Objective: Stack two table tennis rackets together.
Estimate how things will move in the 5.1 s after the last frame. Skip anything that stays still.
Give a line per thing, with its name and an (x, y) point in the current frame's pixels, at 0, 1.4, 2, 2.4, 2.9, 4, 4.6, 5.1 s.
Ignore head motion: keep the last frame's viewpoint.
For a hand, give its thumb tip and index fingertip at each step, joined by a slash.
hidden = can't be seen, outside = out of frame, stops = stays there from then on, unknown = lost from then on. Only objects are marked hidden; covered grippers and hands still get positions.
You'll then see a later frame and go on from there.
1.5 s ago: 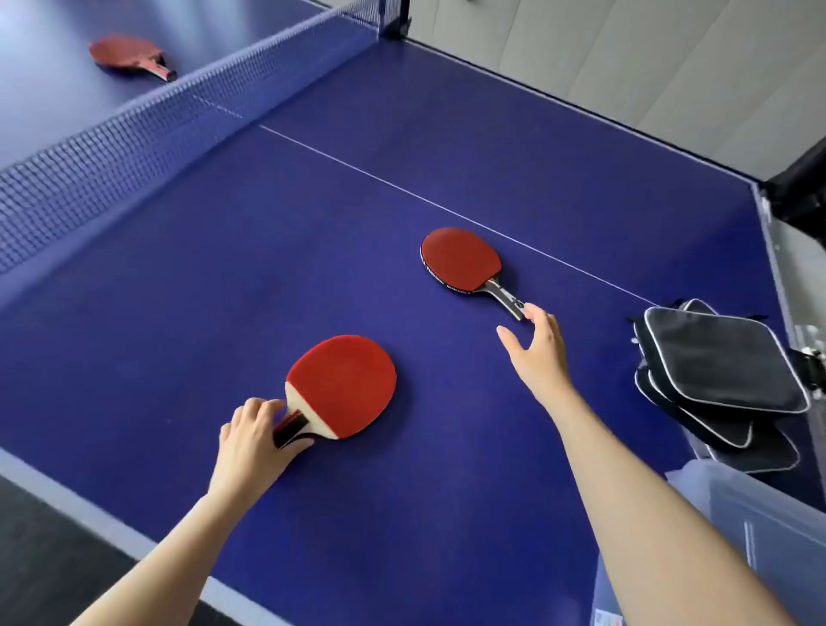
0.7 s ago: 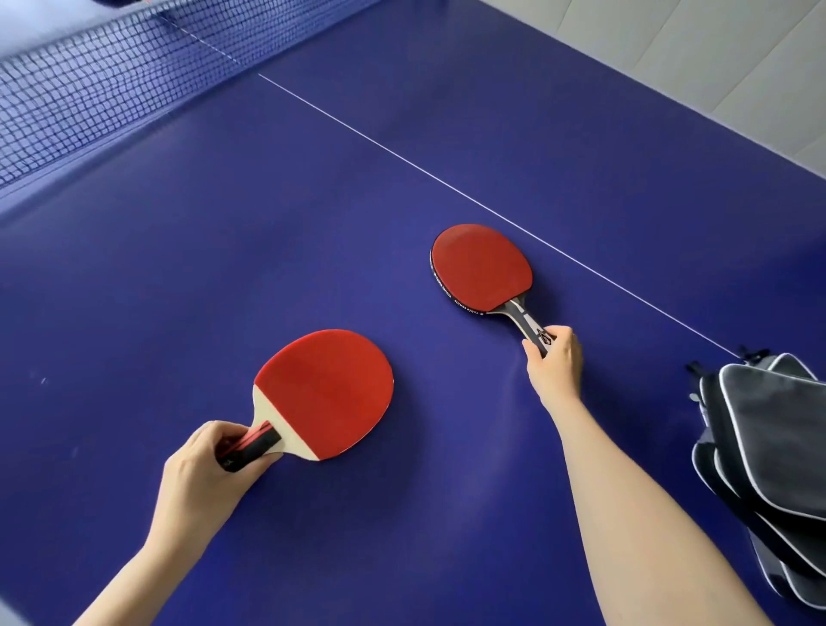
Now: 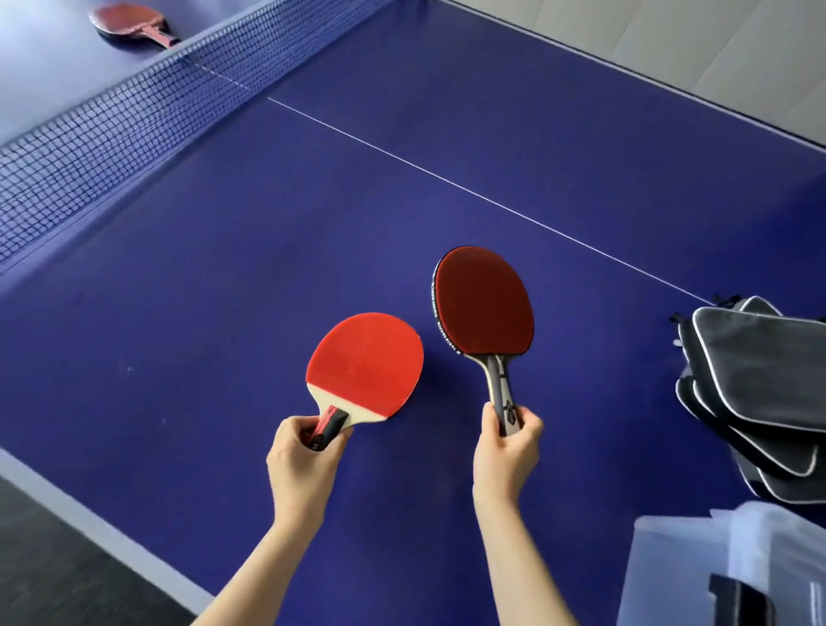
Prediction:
red racket with red-and-black handle: (360, 376) (349, 375) (354, 379) (349, 399) (229, 347) (67, 298) (67, 301) (57, 299)
red racket with gray-and-black handle: (487, 318) (365, 377) (365, 380) (359, 399) (241, 345) (75, 297) (76, 299) (62, 297)
left hand: (347, 427)/(327, 430) (342, 431)/(339, 438) (349, 432)/(338, 429) (330, 455)/(324, 442) (201, 404)/(200, 389) (36, 350)/(14, 334) (25, 347)/(23, 327) (107, 324)/(141, 269)
right hand: (491, 406)/(510, 409) (311, 459)/(342, 464) (388, 439)/(411, 426) (389, 415)/(424, 401) (272, 362)/(316, 348) (103, 315)/(148, 317) (100, 327)/(151, 322) (169, 352)/(221, 329)

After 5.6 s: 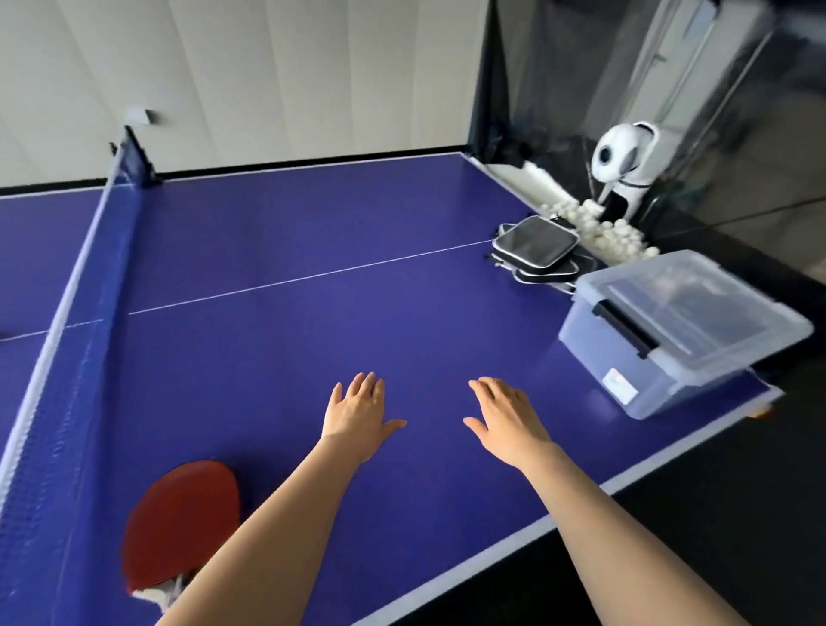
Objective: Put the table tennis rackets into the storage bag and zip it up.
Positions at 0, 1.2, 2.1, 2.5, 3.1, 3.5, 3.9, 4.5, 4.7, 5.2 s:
gray zippered racket bag with white piping: (534, 244) (534, 244) (534, 244) (534, 244) (532, 251) (546, 231) (570, 209) (546, 285) (518, 350) (472, 380)
left hand: (404, 413)/(379, 371) (639, 272)/(603, 253) (572, 251)/(541, 248) (535, 247)/(504, 258) (510, 249)/(500, 264) (523, 230)/(510, 239) (549, 212)/(533, 217) (525, 318)/(501, 324) (492, 409)/(464, 412) (429, 464)/(375, 479)
right hand: (464, 412)/(472, 375) (700, 286)/(706, 262) (630, 238)/(625, 223) (593, 228)/(591, 219) (553, 231)/(556, 235) (568, 215)/(570, 216) (591, 189)/(593, 184) (562, 240)/(562, 226) (540, 287)/(538, 265) (494, 316)/(488, 282)

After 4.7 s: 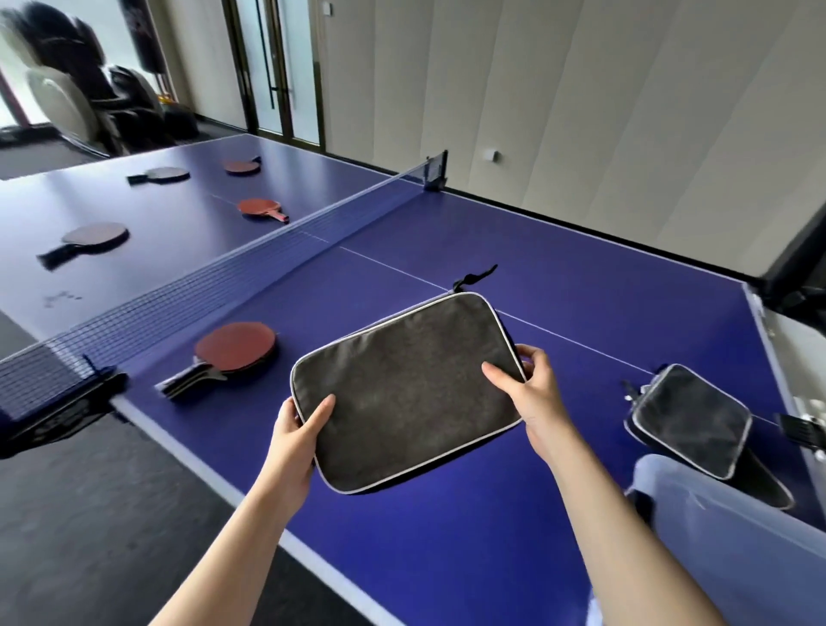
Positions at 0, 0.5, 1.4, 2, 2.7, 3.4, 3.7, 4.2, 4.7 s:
gray zippered racket bag with white piping: (407, 391) (364, 384) (354, 317) (320, 309) (315, 314) (344, 318) (359, 312) (355, 308) (354, 303)
left hand: (333, 400)/(327, 391) (286, 403)/(267, 385) (354, 302)/(351, 287) (333, 297)/(340, 279) (329, 278)/(336, 265) (342, 272)/(344, 264) (348, 270)/(346, 268) (332, 281)/(323, 288) (325, 291)/(313, 304)
right hand: (483, 364)/(508, 349) (414, 349)/(436, 321) (389, 264)/(385, 257) (340, 250)/(338, 248) (379, 253)/(377, 248) (429, 326)/(422, 321) (412, 353)/(407, 349) (399, 374)/(397, 373) (353, 378)/(347, 373)

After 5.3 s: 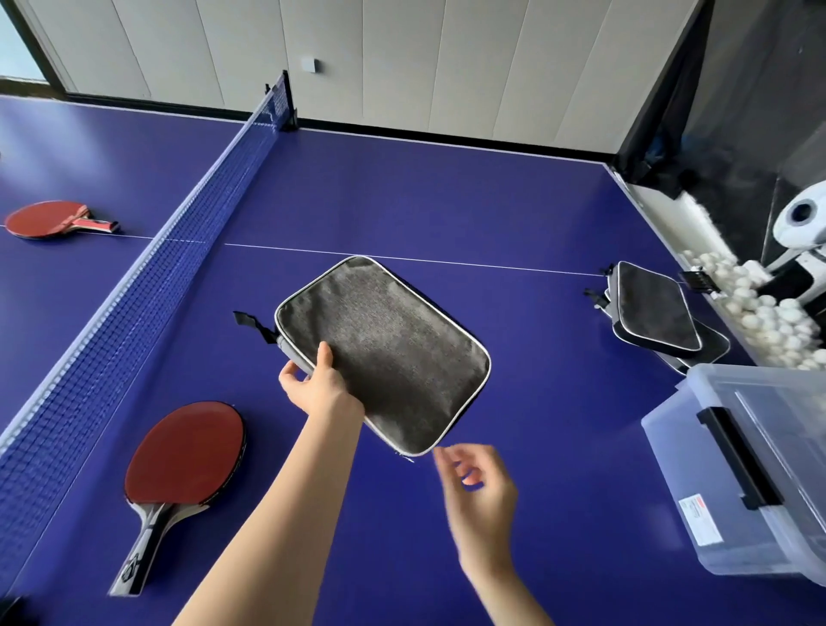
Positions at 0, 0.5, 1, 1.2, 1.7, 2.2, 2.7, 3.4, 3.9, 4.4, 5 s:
gray zippered racket bag with white piping: (383, 352) (423, 396) (438, 414) (445, 418) (436, 448) (427, 479) (430, 466) stops
left hand: (327, 341)/(306, 358) (371, 359)/(359, 359) (476, 405)/(437, 375) (469, 411)/(442, 380) (376, 436)/(383, 412) (313, 476)/(315, 456) (394, 489)/(365, 422) (391, 511)/(375, 431) (372, 471)/(350, 419) (166, 462)/(122, 447) (170, 470)/(147, 453)
right hand: (439, 445)/(448, 453) (497, 401)/(468, 404) (470, 438)/(450, 440) (471, 440)/(449, 438) (513, 449)/(510, 484) (551, 512)/(540, 522) (500, 477)/(513, 445) (466, 498)/(475, 445) (447, 474)/(469, 425) (253, 464)/(285, 439) (212, 467)/(248, 452)

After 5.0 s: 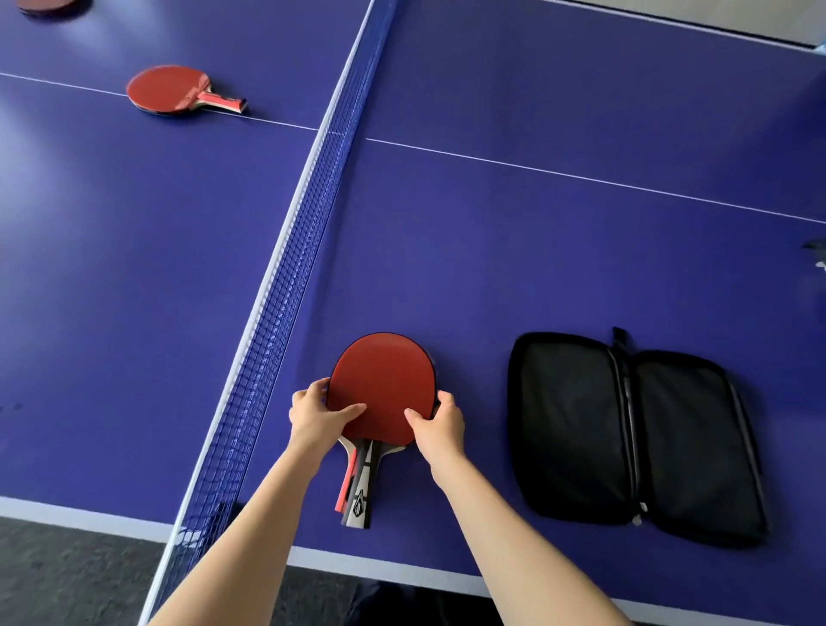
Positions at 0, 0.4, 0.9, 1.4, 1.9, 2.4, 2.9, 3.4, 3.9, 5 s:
red racket with red-and-black handle: (377, 407) (403, 395) (570, 405) (716, 428) (713, 425) (712, 425) (726, 428) (726, 428) (726, 428) hidden
red racket with gray-and-black handle: (379, 404) (407, 391) (583, 404) (737, 428) (736, 424) (738, 424) (765, 430) (765, 430) (765, 430) hidden
gray zippered racket bag with white piping: (632, 435) (632, 435) (632, 435) (632, 435) (632, 435) (632, 435) (632, 435) (662, 440) (773, 456) (681, 445)
left hand: (364, 403)/(330, 379) (390, 394)/(357, 367) (553, 401)/(506, 374) (691, 424)/(635, 396) (679, 428)/(635, 399) (678, 427)/(632, 395) (577, 409)/(544, 386) (553, 457)/(557, 435) (810, 518)/(823, 479) (691, 422)/(634, 412)
right hand: (407, 408)/(433, 393) (435, 398)/(451, 389) (599, 409)/(603, 399) (740, 426)/(740, 417) (735, 424)/(738, 418) (732, 425)/(729, 422) (757, 444)/(763, 432) (776, 458)/(778, 443) (777, 427)/(789, 453) (767, 449)/(754, 437)

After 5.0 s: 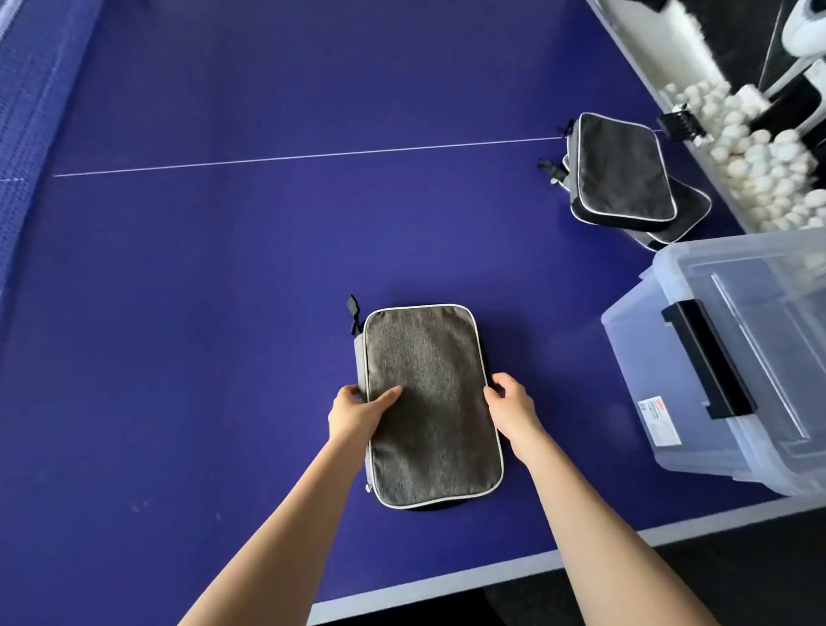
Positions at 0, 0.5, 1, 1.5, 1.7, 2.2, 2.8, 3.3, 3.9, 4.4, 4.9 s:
gray zippered racket bag with white piping: (431, 404) (435, 406) (407, 360) (367, 289) (352, 279) (329, 275) (348, 301) (355, 362) (335, 412) (342, 439) (365, 406)
left hand: (400, 387)/(367, 390) (409, 388)/(383, 371) (374, 346)/(338, 339) (335, 286)/(287, 305) (321, 276)/(269, 297) (289, 269)/(236, 290) (282, 286)/(242, 263) (292, 352)/(273, 287) (307, 403)/(299, 319) (340, 416)/(346, 335) (334, 389)/(311, 321)
right hand: (488, 386)/(488, 375) (492, 385)/(488, 374) (496, 384)/(519, 371) (371, 404)/(399, 407) (389, 399)/(397, 401) (412, 393)/(415, 400) (480, 344)/(481, 346) (470, 301)/(471, 301) (441, 289)/(441, 288) (397, 288)/(392, 283) (448, 311)/(478, 276)

